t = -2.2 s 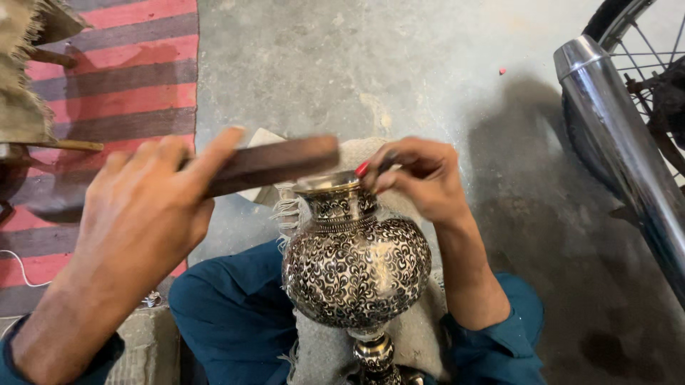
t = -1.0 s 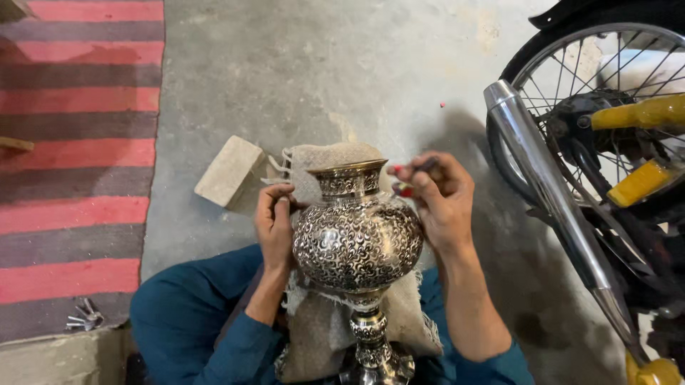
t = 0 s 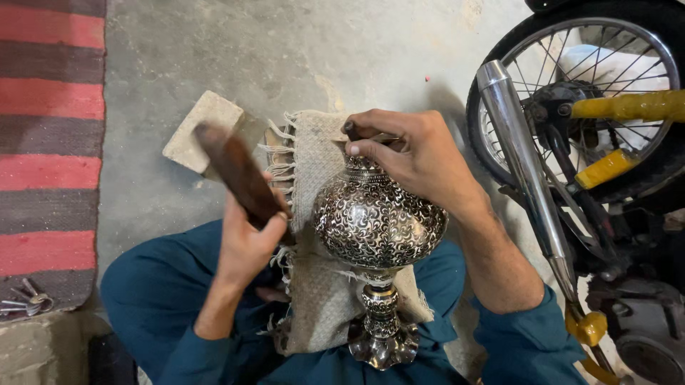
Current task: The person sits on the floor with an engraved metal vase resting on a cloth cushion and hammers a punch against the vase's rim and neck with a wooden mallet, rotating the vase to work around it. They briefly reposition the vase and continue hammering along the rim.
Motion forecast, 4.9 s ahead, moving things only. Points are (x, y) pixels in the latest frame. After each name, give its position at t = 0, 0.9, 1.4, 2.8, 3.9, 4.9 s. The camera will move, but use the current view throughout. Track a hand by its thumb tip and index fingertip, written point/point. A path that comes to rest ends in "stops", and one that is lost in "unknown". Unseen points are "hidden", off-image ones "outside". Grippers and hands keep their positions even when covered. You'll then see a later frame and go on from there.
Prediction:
dark wooden mallet: (248, 187) (249, 148) (256, 140) (292, 140) (319, 137) (351, 105)
small metal punch: (351, 134) (352, 133) (355, 132) hidden hidden (403, 133)
left hand: (281, 215)/(268, 179) (250, 172)/(255, 100) (255, 167)/(257, 94) (270, 166)/(281, 96) (284, 156)/(307, 88) (304, 156)/(334, 78)
right hand: (353, 149)/(347, 122) (357, 149)/(352, 127) (359, 150)/(354, 125) (377, 151)/(375, 126) (393, 147)/(386, 130) (404, 150)/(401, 126)

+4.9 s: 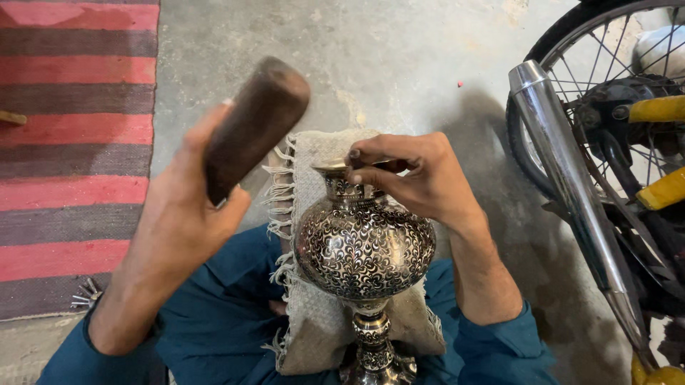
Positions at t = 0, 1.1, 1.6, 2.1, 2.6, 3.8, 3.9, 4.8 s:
dark wooden mallet: (238, 148) (270, 163) (272, 159) (293, 153) (296, 138) (311, 132) (331, 122) (349, 113)
small metal punch: (354, 159) (368, 160) (375, 165) (381, 164) (384, 160) (388, 169) (393, 161) (399, 162)
left hand: (243, 188)/(250, 117) (250, 180)/(277, 113) (258, 183)/(289, 108) (275, 173)/(292, 95) (271, 174)/(309, 103) (286, 157)/(330, 88) (296, 163)/(332, 83) (300, 148)/(350, 85)
right hand: (357, 177)/(350, 153) (373, 176)/(363, 156) (377, 176)/(369, 160) (382, 176)/(374, 157) (385, 175)/(380, 157) (395, 176)/(388, 153) (395, 175)/(390, 152) (399, 175)/(397, 158)

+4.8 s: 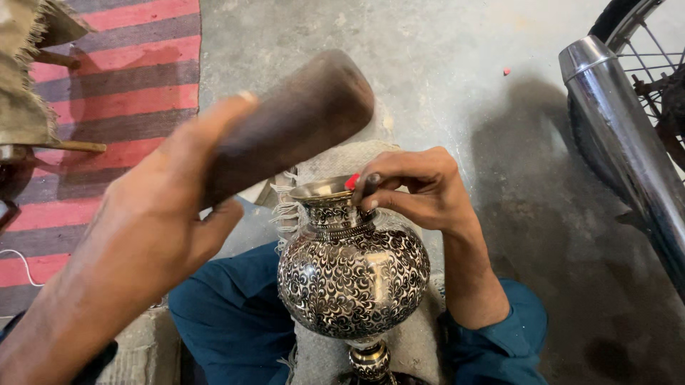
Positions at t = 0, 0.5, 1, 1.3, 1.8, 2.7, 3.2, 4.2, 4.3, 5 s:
dark wooden mallet: (241, 158) (227, 174) (219, 172) (208, 232) (260, 315) (261, 314) (198, 275) (180, 239) (172, 238) (170, 224)
small metal punch: (368, 187) (366, 194) (376, 185) (446, 164) (406, 178) (285, 217) (250, 220) (251, 221) (259, 219) (246, 224)
left hand: (227, 188)/(262, 121) (235, 182)/(275, 112) (219, 170)/(282, 118) (210, 264)/(196, 215) (251, 249)/(237, 211) (271, 325)/(268, 289) (242, 295)/(221, 261) (188, 272)/(152, 214) (183, 270)/(139, 210) (179, 264)/(147, 196)
right hand: (370, 201)/(364, 182) (373, 201)/(370, 186) (376, 197)/(371, 180) (454, 159)/(449, 150) (421, 176)/(412, 170) (289, 235)/(279, 202) (254, 240)/(247, 207) (260, 236)/(245, 210) (268, 235)/(254, 212) (251, 245)/(243, 220)

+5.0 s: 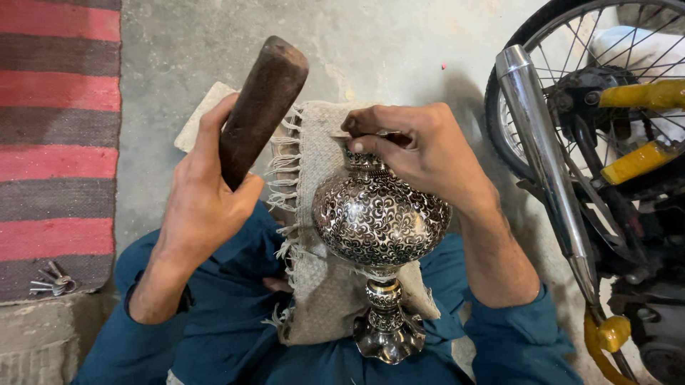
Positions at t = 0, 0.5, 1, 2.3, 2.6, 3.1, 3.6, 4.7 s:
dark wooden mallet: (249, 130) (254, 148) (259, 143) (281, 123) (296, 125) (285, 129) (298, 118) (324, 114)
small metal punch: (352, 127) (355, 126) (362, 125) (377, 126) (381, 126) (381, 128) hidden (397, 131)
left hand: (249, 174)/(232, 96) (242, 180)/(257, 109) (249, 173)/(264, 103) (271, 148)/(266, 61) (277, 162)/(286, 77) (261, 152)/(297, 84) (266, 143)/(314, 71) (282, 138)/(334, 68)
right hand: (354, 147)/(350, 124) (360, 146)/(356, 118) (366, 145)/(362, 120) (380, 139)/(374, 118) (384, 141)/(376, 118) (387, 139)/(381, 117) (393, 141)/(389, 118) (400, 140)/(398, 119)

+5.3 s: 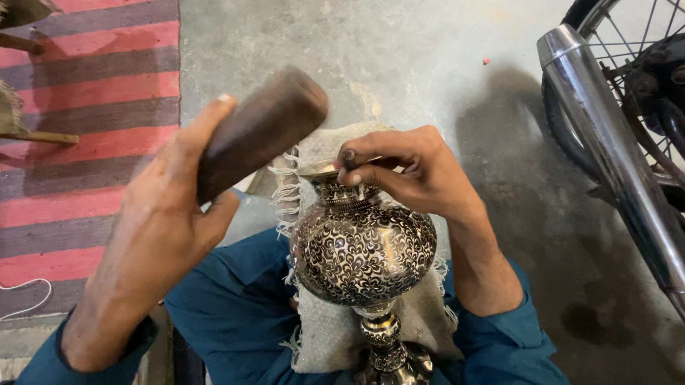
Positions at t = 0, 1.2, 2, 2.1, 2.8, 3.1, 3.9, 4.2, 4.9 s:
engraved metal vase: (364, 255) (364, 255) (364, 255) (364, 255) (364, 255) (364, 255) (357, 230) (363, 251) (358, 265)
dark wooden mallet: (233, 155) (274, 366) (305, 349) stops
small metal punch: (347, 163) (445, 204) hidden hidden (461, 251) (434, 196) hidden hidden hidden
thin white cord: (366, 312) (366, 312) (378, 312) (380, 313) (379, 272) (349, 188) hidden hidden hidden
left hand: (232, 193)/(220, 104) (291, 378)/(287, 332) (339, 323)/(335, 312) (338, 321)/(334, 310) (300, 244)/(300, 240) (294, 192)/(297, 187) (354, 135)/(352, 145) (372, 163)/(372, 167) (358, 167)/(353, 181)
right hand: (351, 179)/(338, 159) (446, 194)/(438, 194) (441, 231)/(437, 224) (445, 231)/(439, 224) (456, 258)/(443, 246) (423, 192)/(420, 174) (376, 221)/(368, 204) (358, 227)/(351, 211) (386, 229)/(384, 218)

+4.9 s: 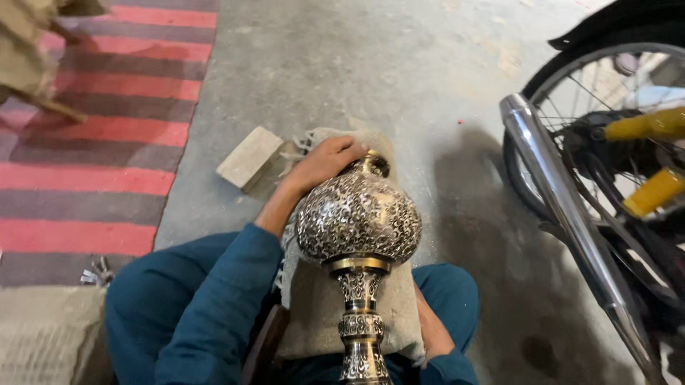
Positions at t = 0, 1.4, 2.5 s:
engraved metal vase: (358, 222) (333, 201) (333, 201)
dark wooden mallet: (268, 344) (261, 332) (233, 204)
left hand: (367, 147)/(358, 163) (264, 349)/(257, 319) (258, 230)/(245, 202)
right hand: (375, 221)/(374, 213) (296, 133)/(288, 124) (297, 141)/(288, 131)

